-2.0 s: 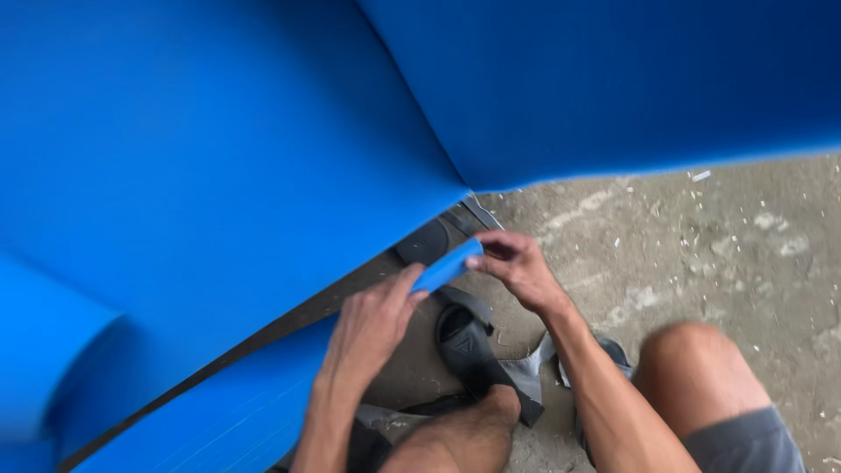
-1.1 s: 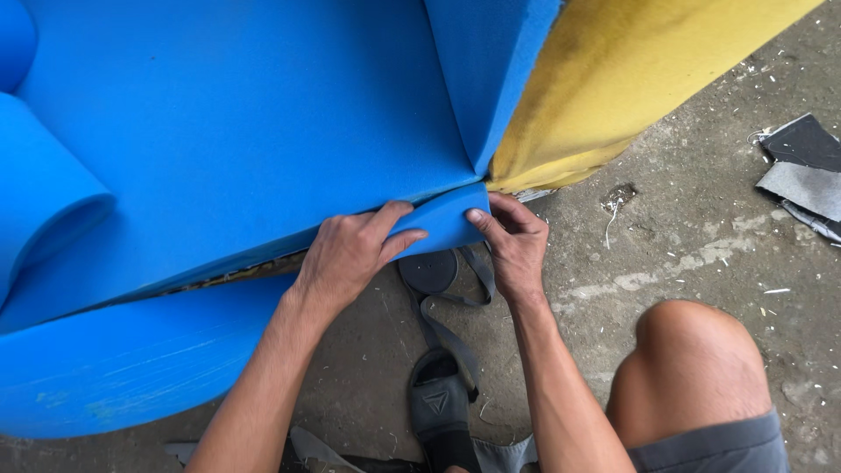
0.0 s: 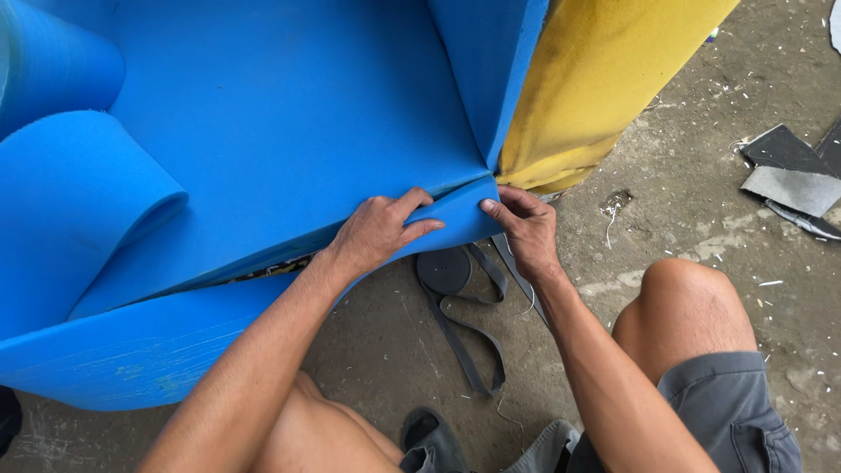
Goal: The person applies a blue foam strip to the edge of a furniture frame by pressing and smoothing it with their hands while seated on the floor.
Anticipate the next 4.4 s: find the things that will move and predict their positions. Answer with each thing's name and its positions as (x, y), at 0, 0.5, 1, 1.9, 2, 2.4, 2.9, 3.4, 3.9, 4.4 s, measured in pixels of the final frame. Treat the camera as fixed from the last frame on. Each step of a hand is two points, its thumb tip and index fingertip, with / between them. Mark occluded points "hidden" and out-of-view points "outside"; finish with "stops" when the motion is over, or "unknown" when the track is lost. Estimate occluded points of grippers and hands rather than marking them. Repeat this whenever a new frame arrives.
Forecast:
left hand: (439, 228)/(426, 210) (443, 234)/(432, 214) (437, 236)/(429, 212) (445, 224)/(431, 208) (442, 223)/(431, 207) (444, 215)/(430, 205) (446, 212)/(431, 206) stops
right hand: (484, 205)/(487, 191) (487, 208)/(486, 195) (484, 222)/(490, 196) (491, 209)/(499, 202) (492, 207)/(499, 200) (492, 202)/(498, 199) (488, 196)/(500, 201) (488, 192)/(504, 206) (474, 212)/(480, 219) (475, 197)/(481, 211)

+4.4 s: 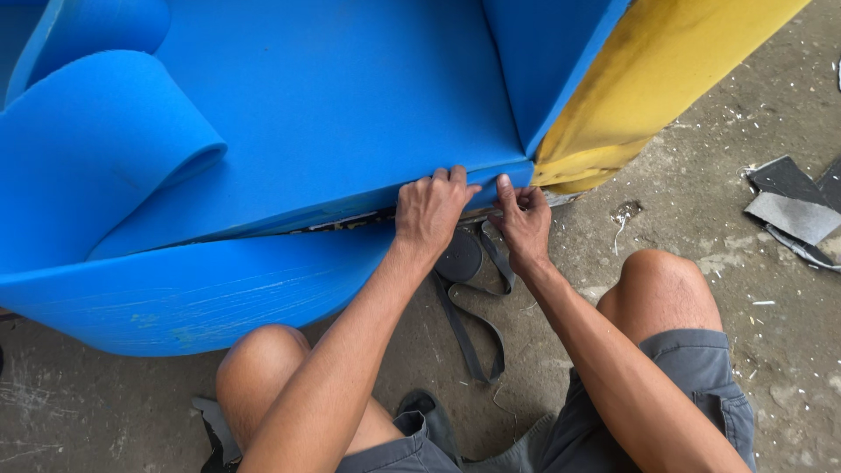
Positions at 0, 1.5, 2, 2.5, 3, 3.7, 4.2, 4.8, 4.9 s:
long blue foam strip: (158, 296) (160, 301) (161, 301) (144, 301) (138, 302) (140, 299) (142, 298) (104, 301) (101, 305)
left hand: (477, 190)/(452, 182) (464, 218)/(446, 207) (448, 190)/(423, 186) (410, 226)/(397, 215) (409, 224)/(392, 222) (395, 202)/(369, 215) (396, 203)/(368, 211) (346, 230)/(330, 242) (347, 227)/(326, 234)
right hand: (504, 181)/(505, 197) (507, 179)/(509, 192) (478, 200)/(488, 216) (426, 210)/(458, 201) (426, 209)/(459, 202) (425, 205)/(459, 201) (429, 196)/(445, 202) (388, 212)/(404, 191) (374, 222)/(386, 179)

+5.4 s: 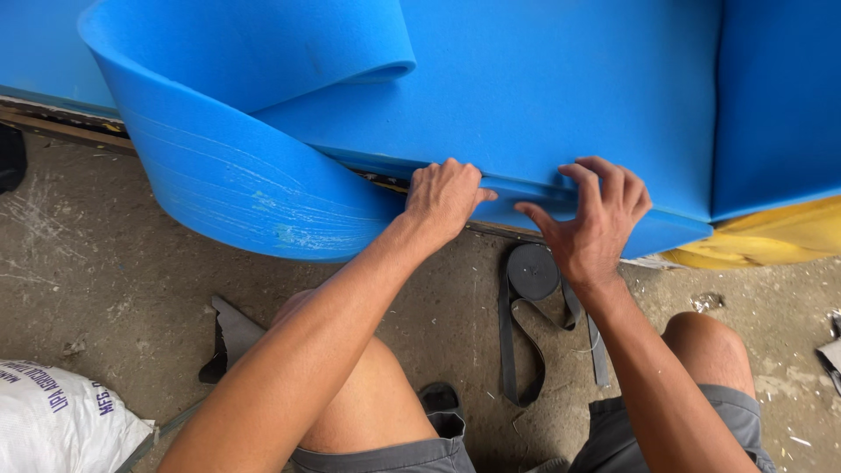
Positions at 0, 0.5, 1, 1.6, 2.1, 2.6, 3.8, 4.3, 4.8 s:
long blue foam strip: (230, 177) (234, 178) (215, 164) (217, 163) (221, 173) (206, 162) (231, 184) (93, 281) (242, 325)
left hand: (494, 198)/(465, 204) (492, 199)/(467, 197) (430, 209)/(437, 192) (420, 183)/(402, 188) (418, 185)/(393, 191) (268, 232)/(293, 197) (129, 80)/(123, 98) (172, 263)/(103, 252) (397, 203)/(400, 208)
right hand: (516, 210)/(565, 169) (503, 205)/(553, 162) (521, 214)/(567, 158) (513, 213)/(558, 151) (453, 201)/(483, 142) (456, 194)/(482, 142) (447, 187)/(457, 110) (444, 191)/(460, 112) (457, 193)/(462, 113)

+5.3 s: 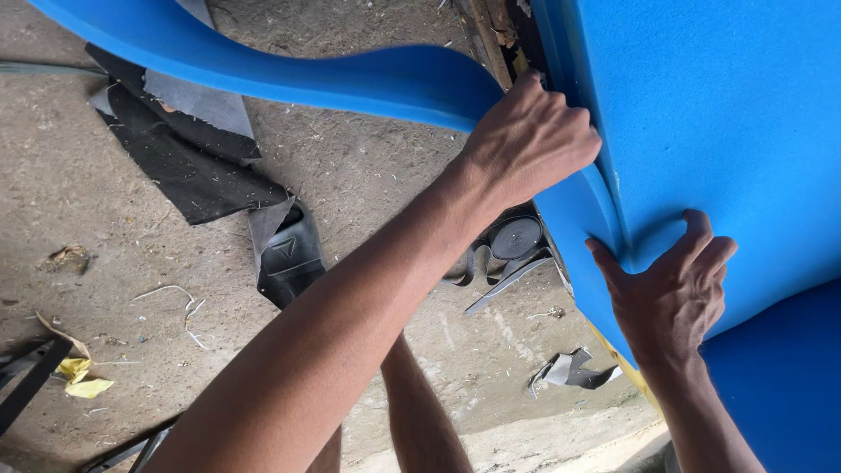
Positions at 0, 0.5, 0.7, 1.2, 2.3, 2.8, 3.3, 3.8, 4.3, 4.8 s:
long blue foam strip: (315, 79) (315, 63) (328, 66) (308, 58) outside outside outside outside outside outside
left hand: (560, 128)/(537, 145) (568, 122)/(548, 139) (566, 118)/(552, 137) (553, 129)/(552, 131) outside (525, 10)/outside outside outside outside outside
right hand: (587, 252)/(694, 216) (585, 249)/(691, 215) (584, 247)/(690, 218) (557, 187)/(695, 127) (555, 185)/(689, 123) (514, 97)/outside (522, 82)/outside (523, 58)/outside (515, 65)/outside (514, 53)/outside

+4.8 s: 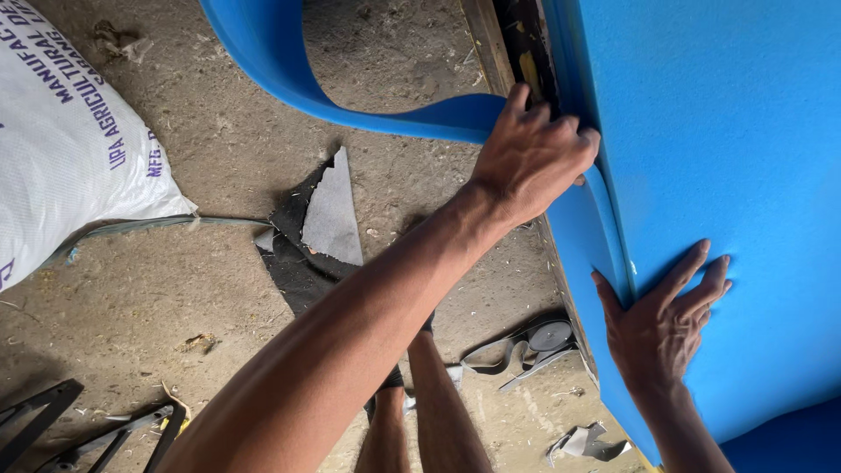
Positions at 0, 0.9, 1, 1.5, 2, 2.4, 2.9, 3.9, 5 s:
long blue foam strip: (368, 122) (330, 90) (333, 64) (328, 39) (316, 36) outside outside outside hidden
left hand: (583, 166)/(576, 145) (552, 129)/(543, 120) (539, 101)/(532, 99) (545, 71)/(550, 51) (563, 85)/(548, 36) (555, 69)/(549, 22) (546, 87)/(561, 25) (530, 53)/(528, 12) unknown
right hand: (591, 279)/(709, 248) (569, 193)/(706, 127) (570, 193)/(709, 125) (567, 197)/(708, 122) (559, 185)/(739, 77) (489, 301)/(507, 261) (496, 189)/(556, 143) (558, 397)/(579, 366) outside

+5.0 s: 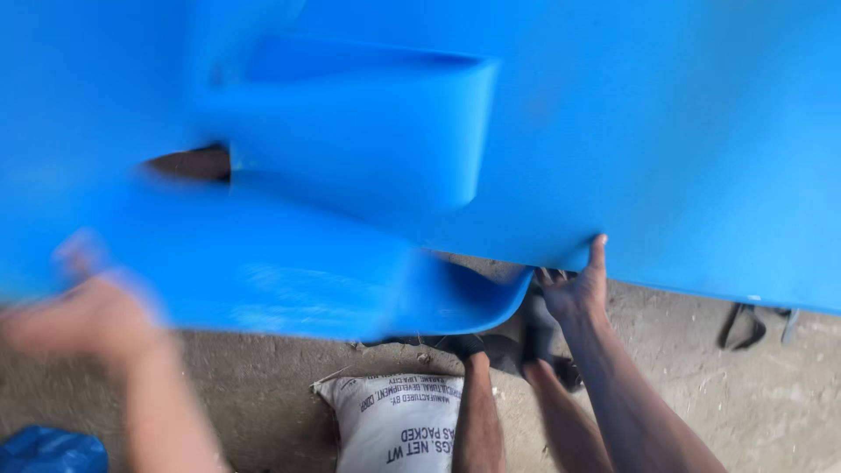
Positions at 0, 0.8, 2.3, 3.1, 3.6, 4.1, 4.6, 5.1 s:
long blue foam strip: (263, 269) (310, 102) (483, 239) (483, 262) (492, 217) (493, 207) (502, 215) (496, 219)
left hand: (155, 270)/(130, 266) (451, 226)/(456, 194) (426, 259)/(438, 241) (377, 310)/(385, 300) (361, 237)/(370, 228) (354, 221)/(368, 206) (351, 220)/(366, 201) (341, 216)/(353, 195)
right hand: (603, 232)/(577, 242) (561, 259)/(593, 252) (470, 258)/(502, 248) (444, 284)/(431, 273) (448, 244)/(427, 228) (452, 231)/(430, 218) (470, 254)/(477, 248) (475, 265)/(479, 256)

